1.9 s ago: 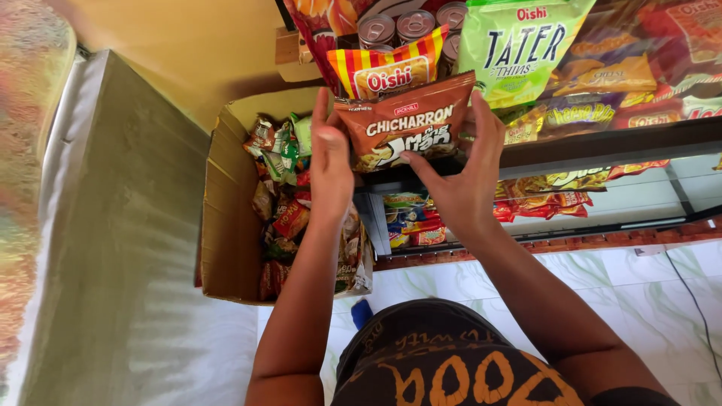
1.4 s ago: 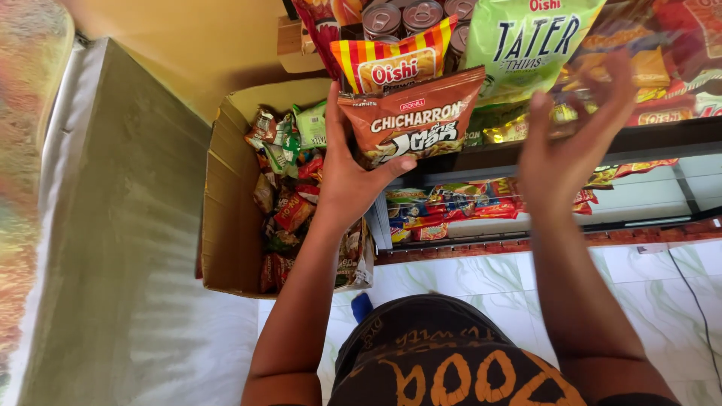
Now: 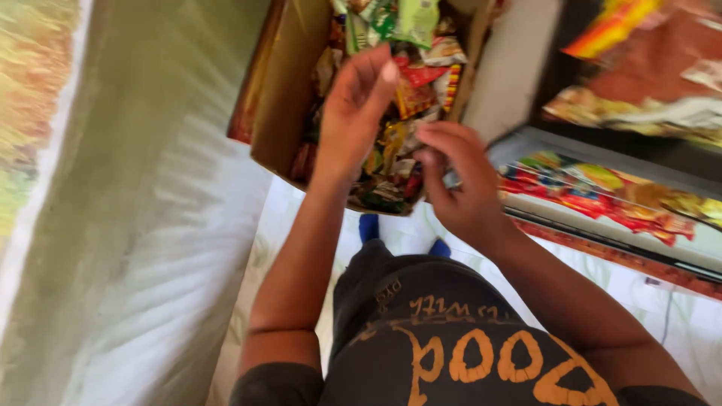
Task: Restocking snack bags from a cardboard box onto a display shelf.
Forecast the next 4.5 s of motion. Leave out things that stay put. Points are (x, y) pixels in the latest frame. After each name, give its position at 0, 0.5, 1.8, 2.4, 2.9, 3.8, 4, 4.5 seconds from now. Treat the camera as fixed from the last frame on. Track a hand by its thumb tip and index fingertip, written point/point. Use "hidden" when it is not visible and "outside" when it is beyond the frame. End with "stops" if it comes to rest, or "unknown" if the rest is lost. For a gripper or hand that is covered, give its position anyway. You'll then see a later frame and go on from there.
brown Chicharron snack bag: (654, 73) (654, 73) (654, 73) (654, 73) (654, 73) (604, 19) (585, 14) (586, 25)
striped Oishi Prawn Crackers bag: hidden (406, 104) (407, 140) (586, 253) outside outside outside outside
left hand: (389, 76)/(386, 52) (364, 123)/(366, 125) (367, 101)/(377, 103) (639, 283)/(640, 247) outside (719, 140)/outside (681, 132)/(714, 58) (699, 144)/(686, 66)
right hand: (432, 154)/(428, 134) (396, 136)/(412, 104) (426, 159)/(429, 134) (633, 343)/outside outside outside outside outside

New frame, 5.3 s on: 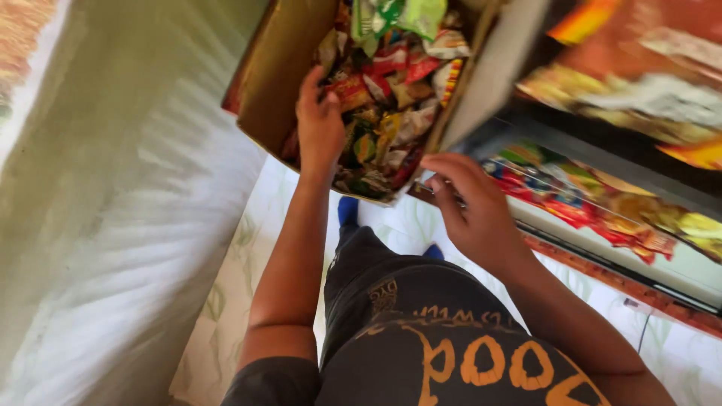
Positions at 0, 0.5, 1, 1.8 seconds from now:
white Loaded snack bag: hidden hidden (377, 130) (423, 191)
left hand: (332, 86)/(316, 58) (385, 153)/(391, 148) (371, 118)/(364, 117) (422, 158)/(412, 148)
right hand: (437, 177)/(430, 159) (394, 156)/(402, 125) (386, 145)/(389, 139) (426, 219)/(440, 168)

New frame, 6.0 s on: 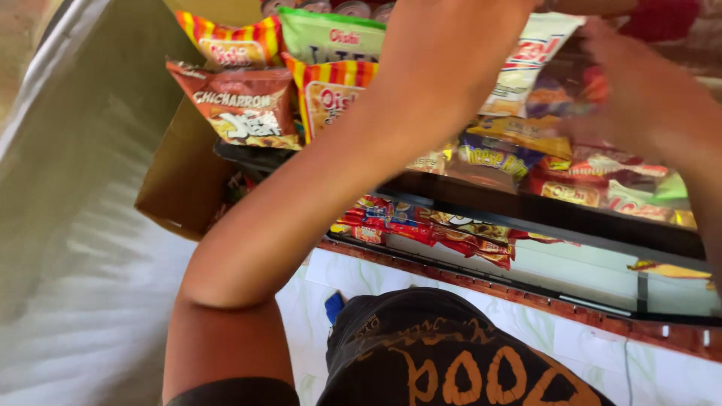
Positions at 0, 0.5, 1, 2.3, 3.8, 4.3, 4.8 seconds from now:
green Chicharron snack bag: hidden hidden hidden (247, 178) (208, 234) (386, 288) (545, 264)
right hand: (548, 134)/(568, 46) (332, 276)/(320, 262) (262, 213)/(256, 202) (280, 223)/(286, 222) (257, 270)/(276, 214) (404, 312)/(442, 255) (551, 278)/(578, 244)

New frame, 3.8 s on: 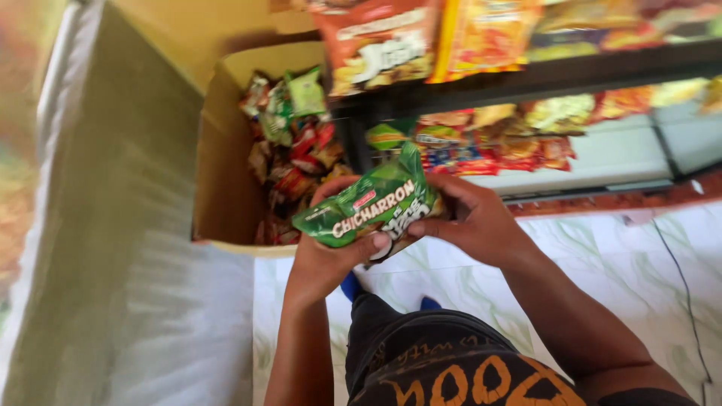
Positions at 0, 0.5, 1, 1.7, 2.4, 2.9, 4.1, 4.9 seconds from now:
green Chicharron snack bag: (372, 210) (575, 200) outside outside outside outside (687, 4) hidden
left hand: (384, 238)/(354, 181) (525, 223)/(518, 177) (661, 163)/(644, 94) (633, 26)/outside (597, 16)/outside (600, 16)/outside (649, 182)/(651, 149) (302, 214)/(306, 212)
right hand: (418, 233)/(412, 181) (592, 219)/(600, 162) outside outside outside outside outside (329, 221)/(322, 209)

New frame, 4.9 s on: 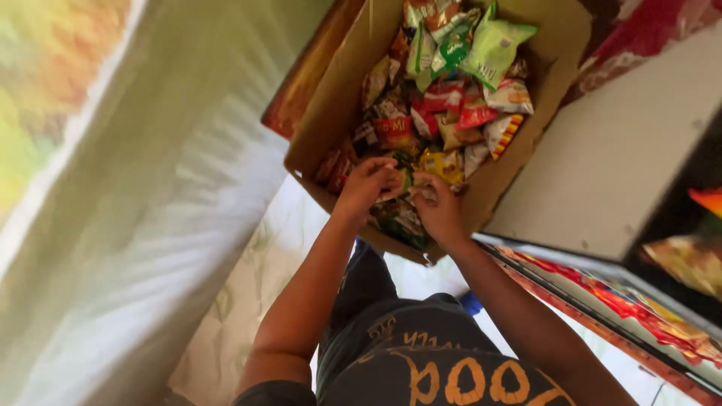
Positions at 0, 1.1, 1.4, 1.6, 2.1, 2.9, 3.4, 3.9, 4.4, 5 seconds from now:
green Pee Wee snack bag: (453, 45) (397, 102) (395, 138) (425, 187) (536, 369) outside outside outside outside outside
left hand: (390, 166)/(394, 163) (396, 127)/(380, 86) (386, 129)/(387, 121) (417, 166)/(415, 154) (539, 334)/(534, 316) outside outside outside outside outside
right hand: (415, 193)/(416, 175) (416, 109)/(422, 104) (432, 135)/(450, 118) (432, 182)/(440, 168) (545, 347)/(556, 320) outside outside outside outside outside

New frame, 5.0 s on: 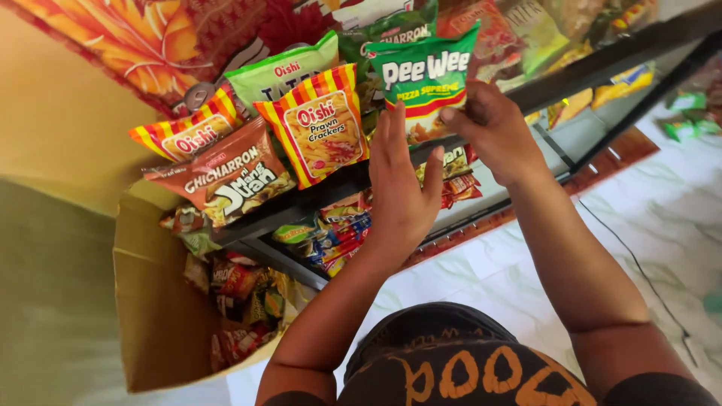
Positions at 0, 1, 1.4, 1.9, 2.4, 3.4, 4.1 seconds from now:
green Pee Wee snack bag: (425, 88) (399, 65) (401, 65) (401, 63) (399, 66) (394, 85) hidden
left hand: (441, 153)/(396, 106) (427, 129)/(384, 86) (428, 133)/(387, 92) (428, 136)/(388, 97) (429, 138)/(388, 101) (361, 235)/(352, 221) (245, 318)/(238, 312)
right hand: (446, 114)/(445, 97) (414, 101)/(420, 77) (415, 105)/(420, 75) (415, 104)/(421, 80) (416, 100)/(419, 80) (394, 220)/(394, 210) (271, 319)/(261, 310)

